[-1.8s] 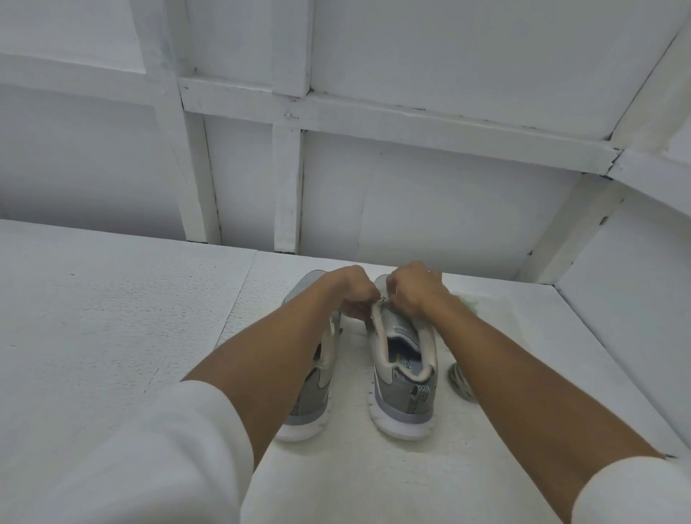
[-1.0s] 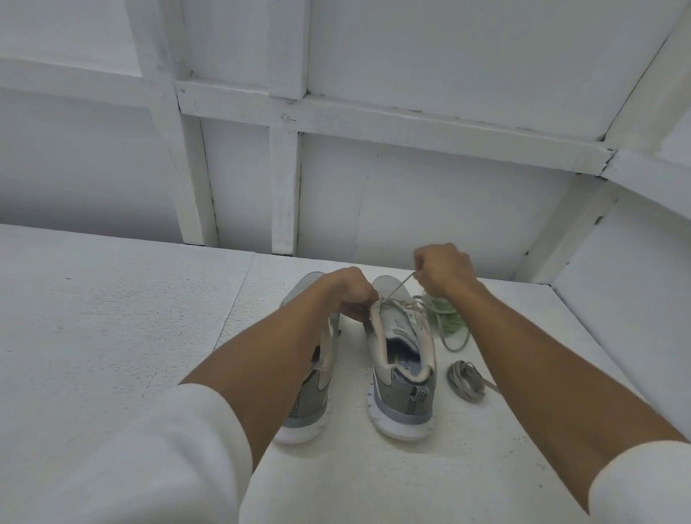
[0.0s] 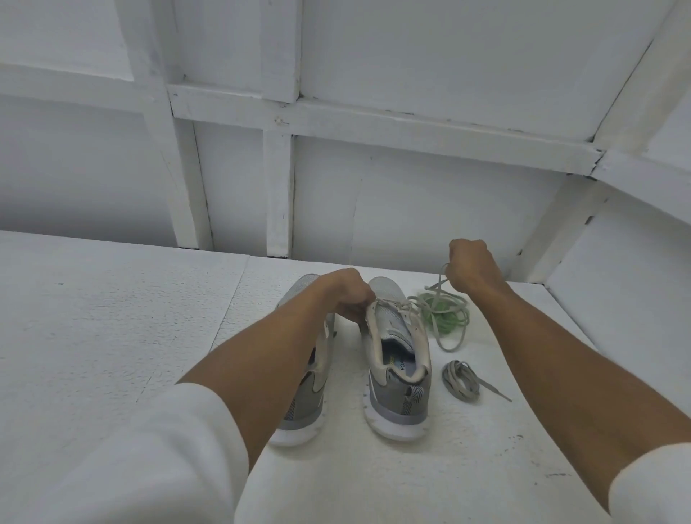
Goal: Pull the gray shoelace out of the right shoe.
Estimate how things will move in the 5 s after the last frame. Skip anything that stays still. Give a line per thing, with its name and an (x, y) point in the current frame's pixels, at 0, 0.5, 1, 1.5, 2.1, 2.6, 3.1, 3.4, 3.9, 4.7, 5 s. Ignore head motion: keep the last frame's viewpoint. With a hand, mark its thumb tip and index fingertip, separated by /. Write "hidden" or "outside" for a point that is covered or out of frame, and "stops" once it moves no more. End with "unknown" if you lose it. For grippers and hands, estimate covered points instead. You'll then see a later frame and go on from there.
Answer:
gray shoelace: (438, 296) (418, 318) (414, 298) (418, 297) (411, 301) (382, 292) (404, 301) (380, 294) (386, 291) (344, 264) (370, 288)
left hand: (369, 301)/(368, 309) (377, 298)/(379, 304) (385, 305)/(384, 304) (390, 311)/(385, 306) (389, 289)/(385, 289) (342, 239)/(341, 236) (377, 278)/(375, 274) (365, 256)/(362, 247) (369, 259)/(360, 252) (344, 224)/(335, 223) (363, 268)/(350, 267)
right hand: (466, 265)/(458, 264) (396, 306)/(396, 309) (408, 309)/(408, 320) (420, 321)/(408, 319) (414, 315)/(407, 314) (414, 314)/(411, 316) (419, 319)/(416, 321) (419, 322)/(411, 326) (416, 313)/(413, 315) stops

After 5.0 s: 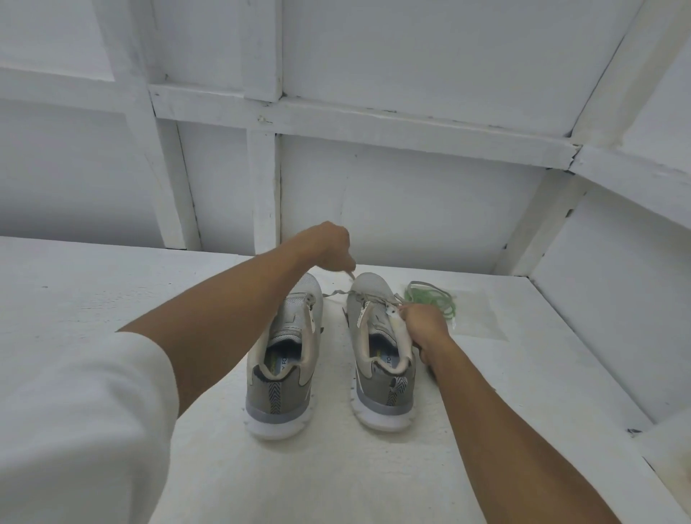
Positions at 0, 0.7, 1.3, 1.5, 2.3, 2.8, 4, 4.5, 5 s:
gray shoelace: (356, 283) (393, 300) (382, 298) (402, 287) (415, 274) (415, 274) (403, 288) (441, 258) (459, 248)
left hand: (349, 264)/(336, 263) (371, 281)/(360, 291) (350, 290)/(343, 297) (349, 292)/(352, 301) (350, 293)/(344, 299) (347, 292)/(345, 303) (352, 292)/(349, 297) (353, 291)/(347, 296) (371, 271)/(370, 276)
right hand: (401, 309)/(398, 311) (402, 287)/(402, 296) (390, 293)/(382, 293) (420, 278)/(409, 274) (450, 260)/(444, 248) (444, 259)/(437, 255) (422, 286)/(413, 283) (481, 250)/(474, 240) (491, 196)/(486, 199)

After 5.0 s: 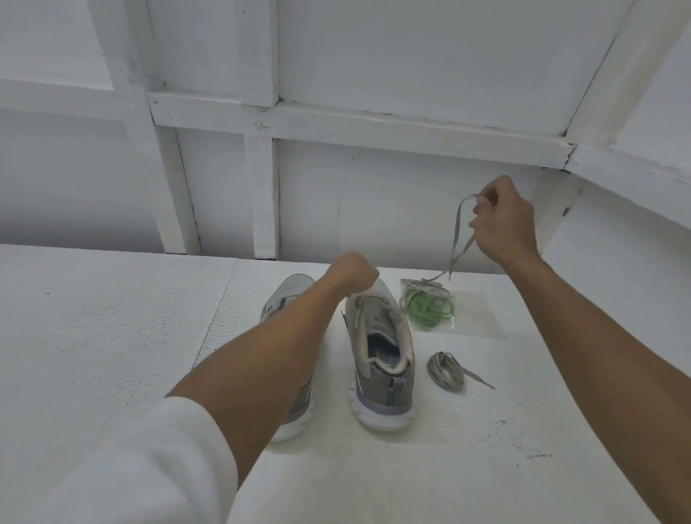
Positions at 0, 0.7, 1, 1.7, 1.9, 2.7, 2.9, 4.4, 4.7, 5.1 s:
gray shoelace: (456, 248) (438, 214) (378, 232) (413, 218) (372, 216) (394, 209) (377, 225) (358, 250) (367, 265) (383, 262)
left hand: (370, 272)/(368, 278) (392, 175)/(408, 215) (384, 189)/(379, 205) (406, 221)/(406, 261) (377, 139)/(398, 172) (397, 171)/(420, 202) (378, 185)/(382, 213) (355, 210)/(359, 243) (370, 228)/(356, 264) (386, 236)/(373, 285)
right hand: (486, 197)/(481, 200) (452, 219)/(446, 217) (396, 240)/(390, 237) (423, 196)/(415, 205) (385, 249)/(369, 246) (400, 221)/(387, 237) (390, 243)/(379, 253) (382, 279)/(373, 288) (388, 252)/(375, 227) (386, 265)/(374, 267)

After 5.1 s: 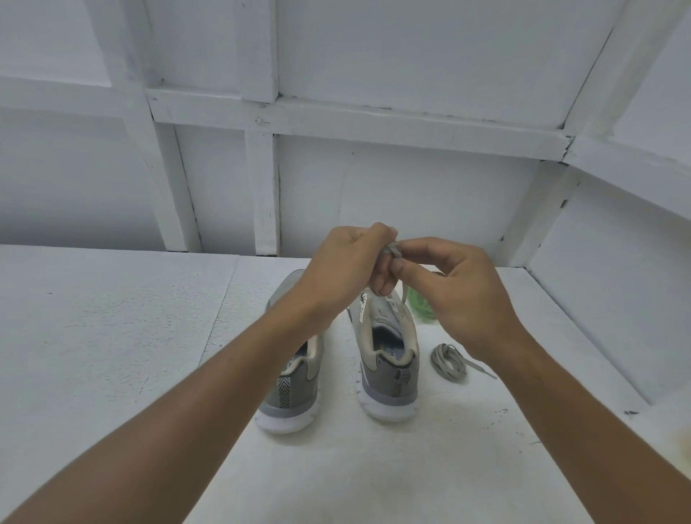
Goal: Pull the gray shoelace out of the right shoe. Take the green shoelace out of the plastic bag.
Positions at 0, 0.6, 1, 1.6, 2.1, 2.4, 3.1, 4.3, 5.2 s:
gray shoelace: (391, 255) (425, 262) (442, 308) (440, 346) (497, 368) (634, 450) outside hidden hidden
gray shoelace: (449, 362) (449, 362) (449, 362) (479, 371) (502, 378) (632, 463) outside hidden hidden
left hand: (392, 229)/(382, 278) (419, 229)/(419, 276) (402, 243)/(400, 262) (423, 291)/(432, 294) (502, 320)/(503, 309) (555, 416)/(565, 394) (572, 509)/(581, 483) (555, 373)/(564, 361) (449, 256)/(428, 261)
right hand: (394, 258)/(382, 260) (416, 262)/(404, 255) (450, 302)/(441, 305) (422, 360)/(432, 333) (504, 384)/(485, 374) (612, 460)/(603, 437) outside (625, 414)/(619, 391) (480, 274)/(483, 271)

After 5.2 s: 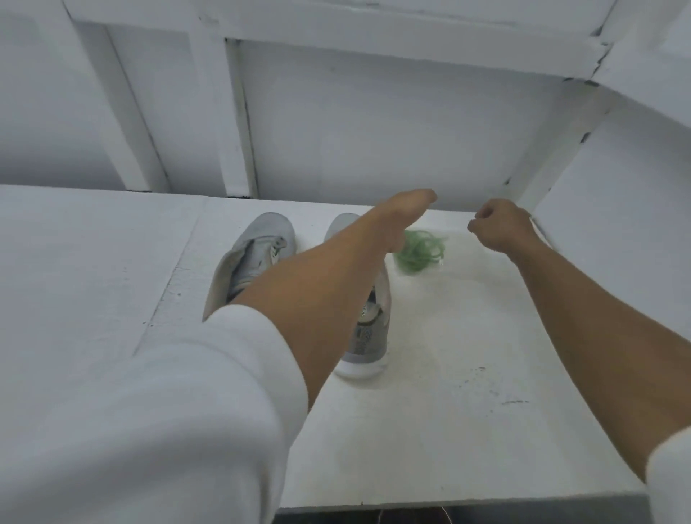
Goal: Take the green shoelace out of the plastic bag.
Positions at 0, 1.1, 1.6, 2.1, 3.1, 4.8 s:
clear plastic bag: (441, 250) (445, 222) (383, 183) (316, 197) (245, 215) (317, 247)
green shoelace: (418, 251) (431, 215) (345, 186) (296, 245) (232, 252) hidden
left hand: (437, 200)/(414, 206) (406, 180)/(408, 189) (300, 129)/(302, 147) (315, 121)/(304, 152) (282, 121)/(282, 162) (348, 145)/(341, 169)
right hand: (473, 222)/(478, 218) (490, 228)/(492, 222) (464, 163)/(452, 155) (342, 138)/(354, 129) (275, 134)/(277, 148) (345, 216)/(330, 231)

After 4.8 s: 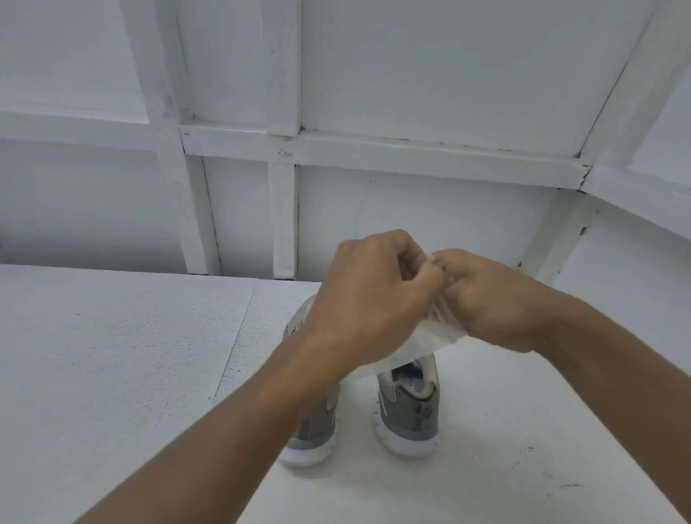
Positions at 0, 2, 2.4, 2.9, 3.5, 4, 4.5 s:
clear plastic bag: (423, 335) (412, 340) (413, 330) (430, 340) (439, 348) (417, 339) (368, 293)
green shoelace: hidden (385, 350) (396, 334) (404, 346) (415, 354) (420, 354) (513, 286)
left hand: (437, 262)/(433, 278) (374, 281)/(396, 290) (344, 275)/(368, 284) (370, 291)/(392, 303) (383, 301)/(389, 328) (349, 276)/(359, 295) (298, 257)/(315, 268)
right hand: (424, 308)/(412, 319) (385, 330)/(384, 300) (408, 336)/(403, 313) (415, 344)/(406, 328) (409, 349)/(417, 321) (431, 351)/(420, 342) (509, 280)/(508, 260)

